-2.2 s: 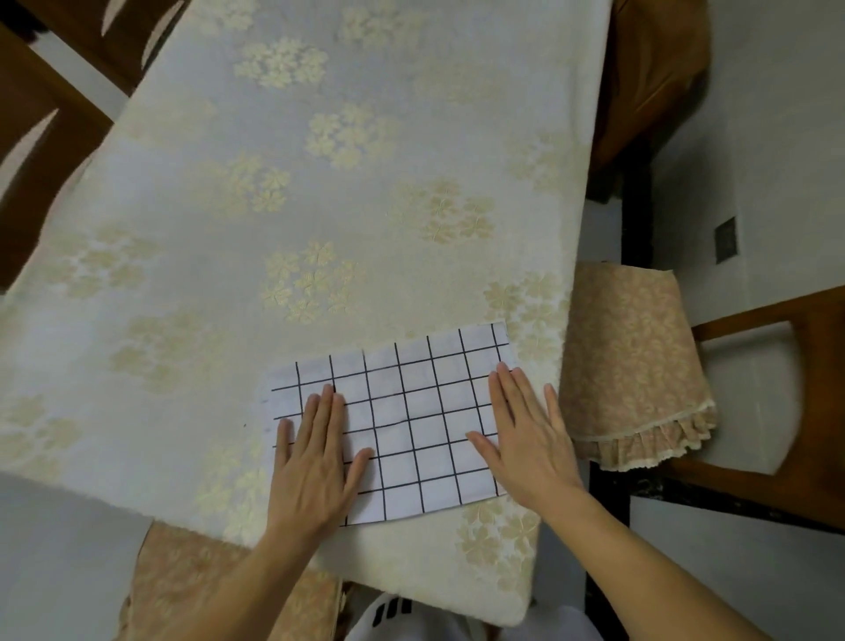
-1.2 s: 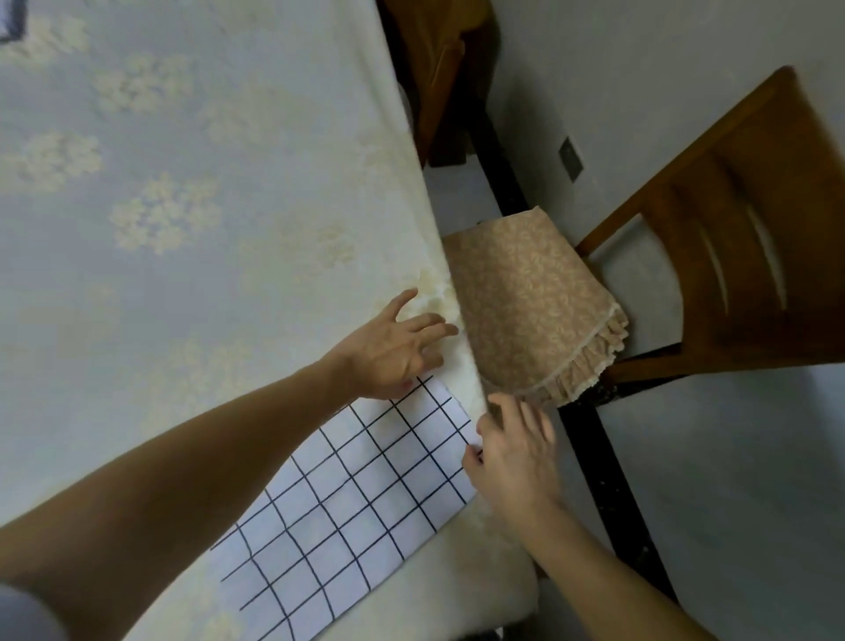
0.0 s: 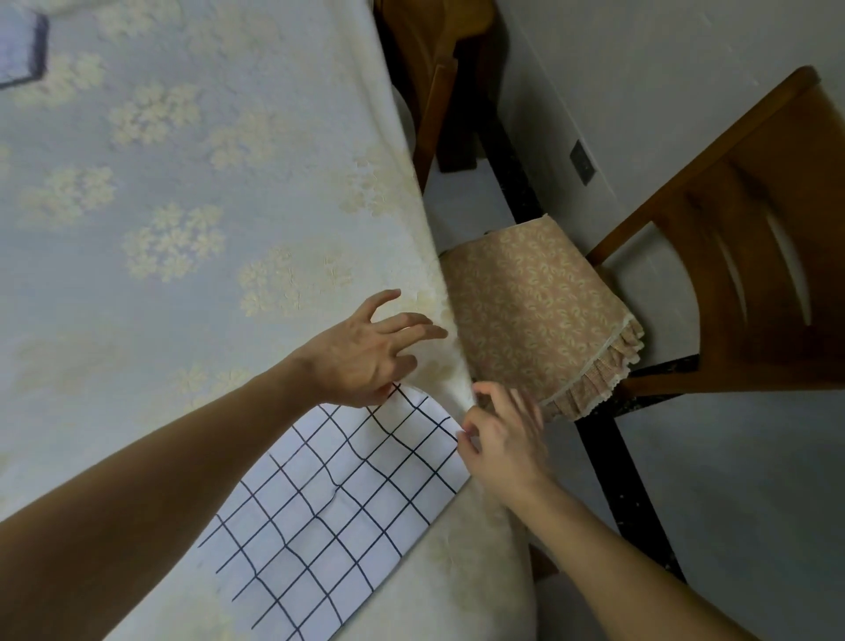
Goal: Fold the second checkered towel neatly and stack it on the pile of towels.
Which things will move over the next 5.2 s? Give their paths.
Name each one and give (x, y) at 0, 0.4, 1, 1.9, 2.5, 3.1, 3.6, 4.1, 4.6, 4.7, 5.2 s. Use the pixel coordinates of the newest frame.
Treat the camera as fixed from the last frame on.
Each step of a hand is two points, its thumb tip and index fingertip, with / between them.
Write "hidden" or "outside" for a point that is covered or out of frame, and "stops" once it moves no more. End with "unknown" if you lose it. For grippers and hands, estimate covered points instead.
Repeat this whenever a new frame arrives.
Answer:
white checkered towel: (338, 505) (377, 485) (348, 578) (357, 555) (364, 534) (365, 545) (370, 536) stops
left hand: (391, 381)/(388, 371) (375, 356)/(390, 336) (312, 425)/(317, 415) (278, 598)/(277, 600) (285, 585)/(283, 585) (361, 499)/(360, 443) (351, 499)/(336, 438) (365, 515)/(336, 456) (349, 516)/(312, 464) (322, 541)/(279, 498) (269, 606)/(239, 604)
right hand: (464, 442)/(472, 439) (481, 382)/(487, 383) (451, 469)/(456, 468) outside (406, 634)/(413, 626) (372, 512)/(400, 453) (386, 525)/(425, 456) (387, 533)/(415, 462) (392, 539)/(404, 461) (405, 528)/(387, 460) (366, 467)/(339, 459)

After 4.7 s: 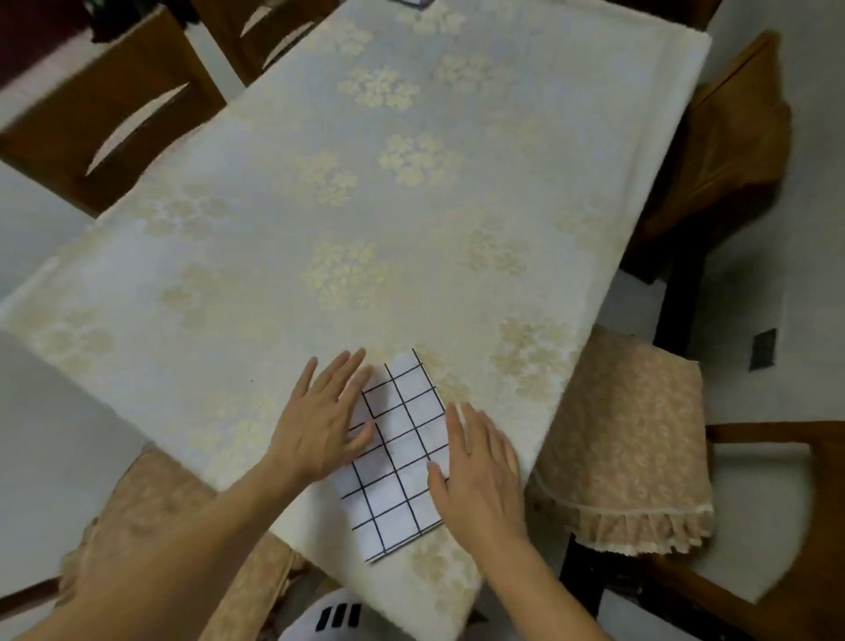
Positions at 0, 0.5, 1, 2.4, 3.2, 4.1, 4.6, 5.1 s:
white checkered towel: (395, 456) (395, 456) (396, 453) (396, 457) (398, 451) (358, 214) (399, 414) (397, 403)
left hand: (372, 425)/(365, 372) (308, 433)/(295, 412) (311, 414)/(301, 373) (337, 409)/(323, 396) (340, 394)/(331, 394) (294, 227)/(280, 227) (349, 479)/(342, 487) (339, 428)/(333, 427)
right hand: (430, 472)/(456, 415) (438, 406)/(426, 383) (406, 374)/(400, 366) (399, 371)/(398, 367) (399, 363)/(402, 360) (442, 198)/(442, 196) (470, 461)/(468, 458) (455, 405)/(453, 399)

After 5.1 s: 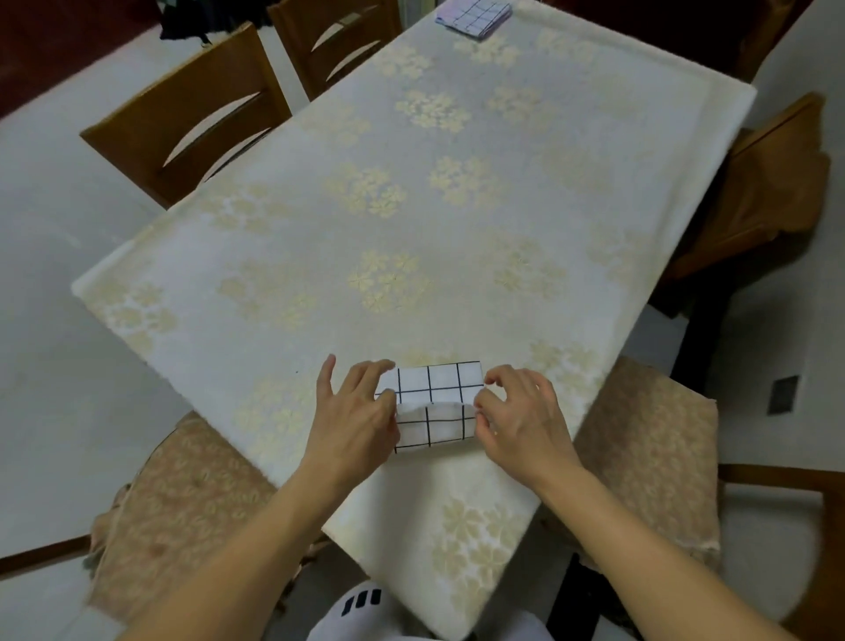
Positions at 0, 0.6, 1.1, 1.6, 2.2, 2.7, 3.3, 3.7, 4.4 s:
left hand: (380, 423)/(375, 421) (380, 374)/(382, 351) (396, 374)/(393, 346) (419, 406)/(406, 364) (402, 406)/(385, 365) (367, 393)/(348, 371) (373, 396)/(364, 404) (377, 390)/(370, 405) (391, 386)/(394, 384)
right hand: (487, 415)/(487, 409) (475, 374)/(473, 364) (466, 367)/(467, 345) (425, 400)/(448, 356) (440, 399)/(470, 354) (482, 384)/(499, 363) (470, 381)/(487, 391) (466, 387)/(478, 398) (468, 385)/(467, 386)

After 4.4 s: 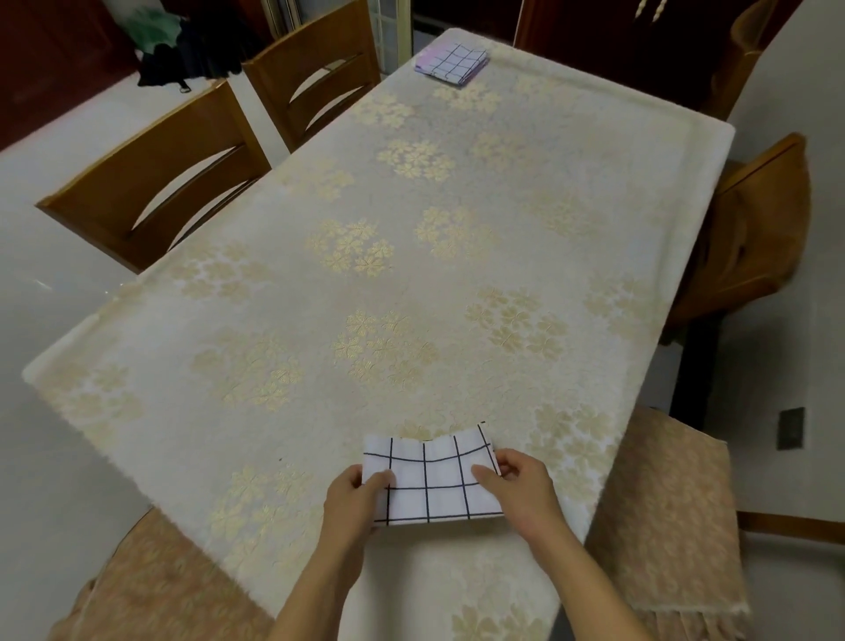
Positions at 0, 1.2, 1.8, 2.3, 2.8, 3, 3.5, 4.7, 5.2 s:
white checkered towel: (432, 480) (455, 506) outside outside hidden hidden hidden hidden hidden
left hand: (387, 478)/(391, 474) (350, 482)/(351, 534) outside outside unknown
right hand: (474, 471)/(473, 473) (545, 446)/(549, 487) outside outside outside unknown

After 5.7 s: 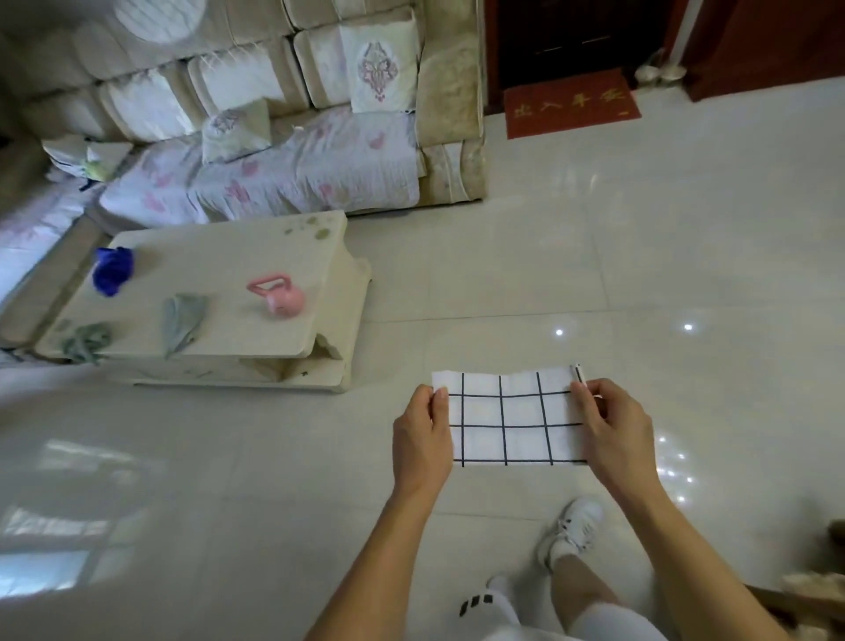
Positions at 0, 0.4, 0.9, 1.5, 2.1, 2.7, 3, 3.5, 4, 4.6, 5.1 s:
white checkered towel: (510, 418) (632, 297) (804, 246) outside outside outside outside outside outside outside outside
left hand: (439, 391)/(436, 422) (563, 274)/(559, 300) (738, 207)/(719, 232) outside outside outside outside outside outside outside outside
right hand: (577, 384)/(570, 403) (707, 272)/(697, 291) outside outside outside outside outside outside outside outside outside

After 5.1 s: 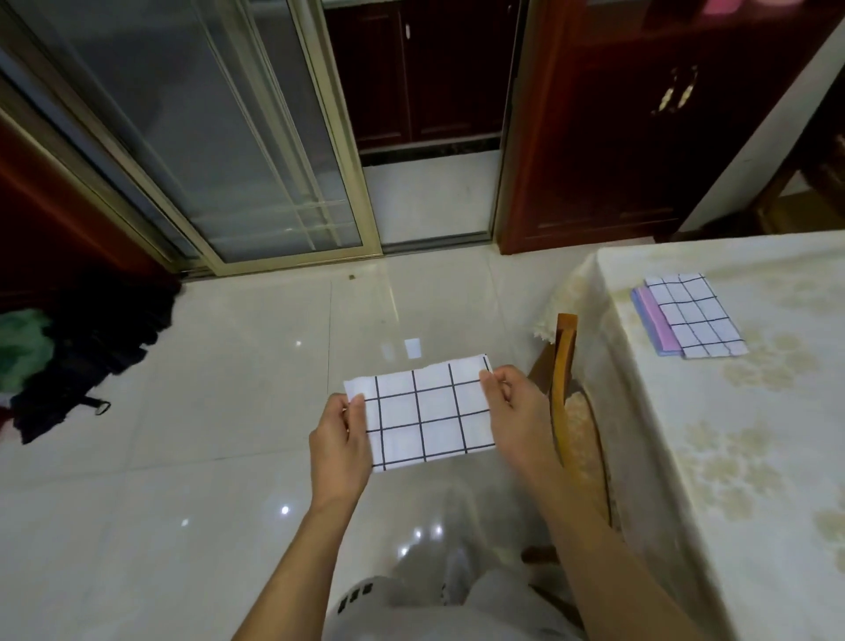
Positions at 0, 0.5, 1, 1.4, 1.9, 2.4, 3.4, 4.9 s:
white checkered towel: (422, 412) (447, 310) (442, 200) (504, 186) (609, 208) (685, 244) (706, 307) (704, 301)
left hand: (357, 398)/(359, 427) (393, 287)/(392, 311) (406, 177)/(402, 189) (474, 158)/(469, 170) (594, 171)/(585, 181) (677, 207)/(657, 207) (698, 275)/(692, 269) (667, 277)/(664, 277)
right hand: (486, 374)/(490, 398) (505, 285)/(503, 305) (494, 193)/(489, 205) (555, 184)/(544, 202) (668, 223)/(647, 236) (738, 273)/(714, 282) (756, 345)/(742, 350) (678, 335)/(687, 339)

